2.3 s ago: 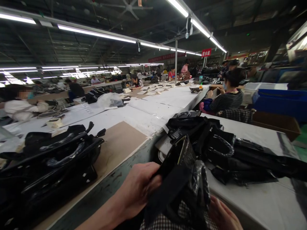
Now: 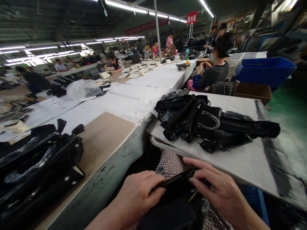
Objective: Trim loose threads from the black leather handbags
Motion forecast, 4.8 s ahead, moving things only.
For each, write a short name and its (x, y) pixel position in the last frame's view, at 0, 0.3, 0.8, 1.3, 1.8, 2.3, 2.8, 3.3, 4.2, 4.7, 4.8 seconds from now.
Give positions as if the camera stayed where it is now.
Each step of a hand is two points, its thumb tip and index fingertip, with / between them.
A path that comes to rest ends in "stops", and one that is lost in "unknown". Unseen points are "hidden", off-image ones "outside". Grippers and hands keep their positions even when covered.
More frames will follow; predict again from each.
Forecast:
black leather handbag: (174, 203) (179, 206) (177, 211) (176, 214) (177, 200) (181, 185) (183, 202) (186, 210) (188, 213) (191, 211) (190, 212)
left hand: (161, 188)/(165, 185) (166, 194)/(170, 186) (176, 189)/(172, 187) (158, 197)/(147, 211) (166, 173)/(166, 179) (162, 164)/(163, 171) (162, 170)/(172, 161) (190, 184)/(199, 186) (197, 179)/(195, 183) (190, 175)/(188, 178) (190, 175)/(188, 176)
right hand: (194, 180)/(194, 187) (194, 175)/(194, 181) (189, 175)/(194, 184) (187, 176)/(191, 184) (173, 169)/(177, 173) (169, 168)/(178, 137) (208, 220)/(188, 168) (215, 225)/(195, 172) (207, 210)/(200, 199) (211, 196)/(211, 197) (210, 197)/(212, 201)

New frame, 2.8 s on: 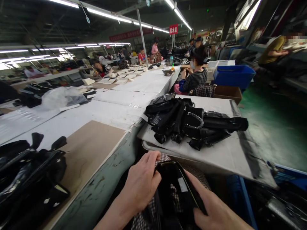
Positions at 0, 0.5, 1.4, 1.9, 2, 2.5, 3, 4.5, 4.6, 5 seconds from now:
black leather handbag: (175, 198) (178, 205) (179, 207) (182, 206) (182, 206) (177, 204) (178, 203) (185, 204) (185, 204) (181, 196)
left hand: (154, 172)/(162, 162) (180, 180)/(187, 180) (185, 174)/(184, 179) (180, 173)/(178, 175) (179, 172)/(178, 174) (178, 169)/(180, 171) (180, 169)/(179, 172) (185, 166)/(190, 166) (184, 167)/(191, 166) (194, 181)/(187, 175)
right hand: (197, 210)/(177, 166) (203, 213)/(183, 169) (196, 201)/(190, 193) (199, 189)/(199, 190) (198, 190)/(199, 193) (197, 188)/(196, 193) (198, 185)/(206, 195) (206, 187)/(198, 190) (205, 187)/(198, 190) unknown

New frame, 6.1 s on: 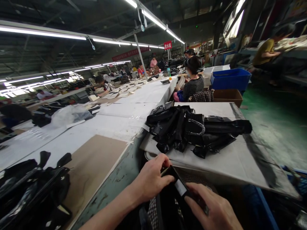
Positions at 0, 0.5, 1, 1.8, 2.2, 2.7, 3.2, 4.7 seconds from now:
black leather handbag: (172, 204) (173, 207) (177, 208) (173, 203) (173, 201) (173, 205) (177, 210) (177, 214)
left hand: (170, 179)/(170, 169) (170, 174)/(175, 177) (175, 176)/(176, 179) (172, 176)/(176, 177) (173, 174)/(175, 179) (174, 175)/(170, 175) (179, 182)/(174, 168) (179, 180)/(176, 182)
right hand: (190, 198)/(185, 188) (195, 205)/(187, 190) (194, 204)/(189, 189) (183, 175)/(177, 179) (186, 175)/(179, 179) (185, 176)/(184, 182) (183, 179)/(191, 176) (184, 183)/(192, 195)

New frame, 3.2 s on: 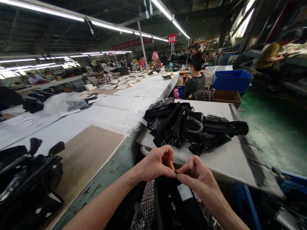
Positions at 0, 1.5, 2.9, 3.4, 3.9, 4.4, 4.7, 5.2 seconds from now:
black leather handbag: (172, 204) (172, 209) (169, 205) (165, 207) (166, 210) (166, 205) (167, 206) (165, 210)
left hand: (176, 177)/(172, 163) (176, 176)/(172, 178) (159, 185)/(158, 179) (155, 182)/(161, 181) (157, 183)/(167, 182) (159, 180)/(162, 178) (160, 178)/(165, 179) (163, 182)/(162, 185)
right hand: (180, 175)/(188, 172) (180, 179)/(187, 191) (171, 171)/(168, 174) (167, 175)/(167, 181) (167, 176)/(165, 179) (168, 172)/(167, 176) (169, 171)/(169, 176) (168, 176)/(169, 180)

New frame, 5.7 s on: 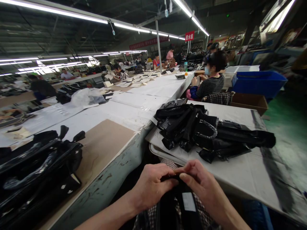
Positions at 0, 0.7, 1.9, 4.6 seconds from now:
left hand: (176, 182)/(178, 182) (173, 178)/(176, 183) (165, 177)/(170, 180) (249, 163)/(249, 158)
right hand: (180, 176)/(183, 175) (180, 179)/(177, 181) (183, 176)/(182, 184) unknown

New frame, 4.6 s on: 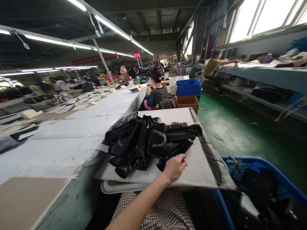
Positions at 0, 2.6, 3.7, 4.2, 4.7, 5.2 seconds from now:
black leather handbag: (157, 141) hidden outside outside outside outside

